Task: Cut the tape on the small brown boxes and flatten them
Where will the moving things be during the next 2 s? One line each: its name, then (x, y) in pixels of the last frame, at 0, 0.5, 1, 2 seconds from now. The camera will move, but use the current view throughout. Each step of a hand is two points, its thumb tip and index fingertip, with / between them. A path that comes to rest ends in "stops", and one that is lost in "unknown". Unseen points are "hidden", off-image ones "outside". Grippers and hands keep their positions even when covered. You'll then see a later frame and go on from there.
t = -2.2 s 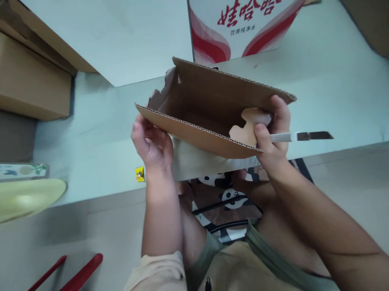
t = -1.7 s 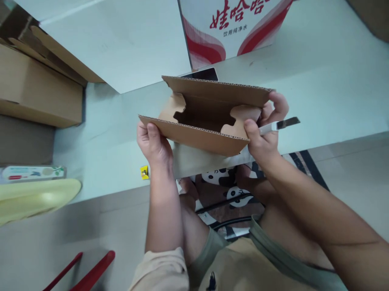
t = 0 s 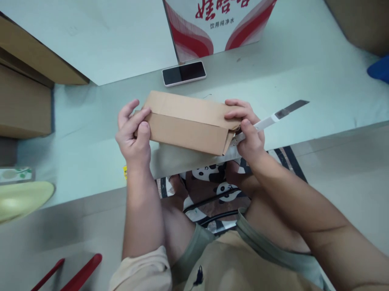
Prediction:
small brown cardboard box: (190, 122) (190, 123) (190, 122) (173, 88)
white utility knife: (267, 122) (267, 121) (262, 120) (238, 141)
left hand: (146, 125)/(146, 111) (143, 125)/(144, 110) (147, 123)/(148, 110) (147, 120)/(158, 127)
right hand: (245, 122)/(223, 119) (243, 123)/(224, 118) (238, 122)/(225, 118) (217, 146)/(202, 119)

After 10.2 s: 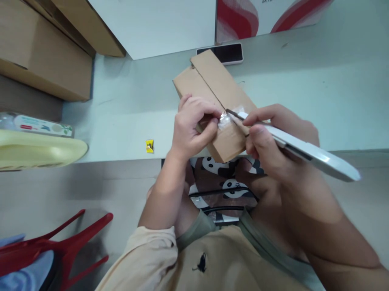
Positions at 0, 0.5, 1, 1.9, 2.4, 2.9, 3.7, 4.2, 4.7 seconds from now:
small brown cardboard box: (218, 101) (220, 103) (219, 103) (210, 93) (218, 95) (199, 108) (213, 96) (312, 69) outside
white utility knife: (298, 147) (284, 161) (332, 124) hidden hidden hidden hidden (250, 112) (250, 112)
left hand: (220, 118)/(221, 119) (211, 124)/(219, 125) (206, 121)/(211, 124) (163, 106)/(165, 96) (169, 104)/(169, 101) unknown
right hand: (249, 127)/(243, 130) (246, 132)/(239, 147) (321, 115)/(301, 111) (232, 125)/(237, 105) (271, 97)/(269, 117) (283, 97)/(274, 110) (261, 108)/(260, 114) (334, 114)/(336, 129) outside

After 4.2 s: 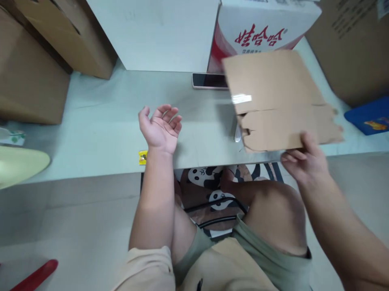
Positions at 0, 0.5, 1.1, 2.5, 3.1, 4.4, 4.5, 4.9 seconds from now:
small brown cardboard box: (281, 101) (294, 52) (294, 52) (294, 52) (294, 52) (294, 52) hidden hidden
small brown cardboard box: (30, 77) (30, 77) (30, 77) (243, 121) (206, 139) (184, 97) (190, 104) (189, 120)
left hand: (137, 101)/(165, 108) (154, 97)/(173, 108) (125, 105)/(143, 113) (114, 108)/(139, 100) (181, 103)/(196, 121) (172, 116)/(177, 121) (178, 121)/(182, 127) (202, 145)/(199, 152)
right hand: (302, 130)/(302, 141) (323, 85)/(335, 75) (220, 107)/(218, 101) (284, 116)/(261, 116) (273, 118)/(267, 115) (239, 145)/(225, 134) (240, 147)/(230, 130) (257, 139)/(244, 128)

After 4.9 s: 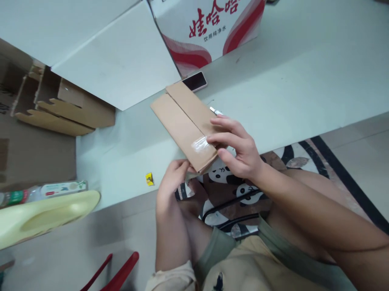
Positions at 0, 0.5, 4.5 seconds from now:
small brown cardboard box: (187, 127) (181, 145) (188, 141)
white utility knife: (216, 112) (216, 112) (264, 139)
left hand: (188, 159)/(188, 166) (171, 167)/(179, 148) (183, 164)/(185, 149)
right hand: (219, 151)/(204, 143) (220, 140)/(211, 136) (245, 151)/(238, 134)

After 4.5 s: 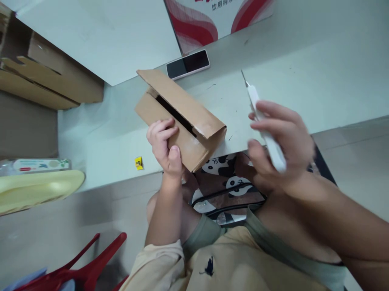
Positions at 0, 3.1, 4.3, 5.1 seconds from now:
small brown cardboard box: (181, 120) (168, 123) (205, 101) outside
white utility knife: (265, 125) (239, 105) stops
right hand: (242, 140)/(237, 120) (243, 95)/(242, 100) (229, 120)/(234, 114) outside

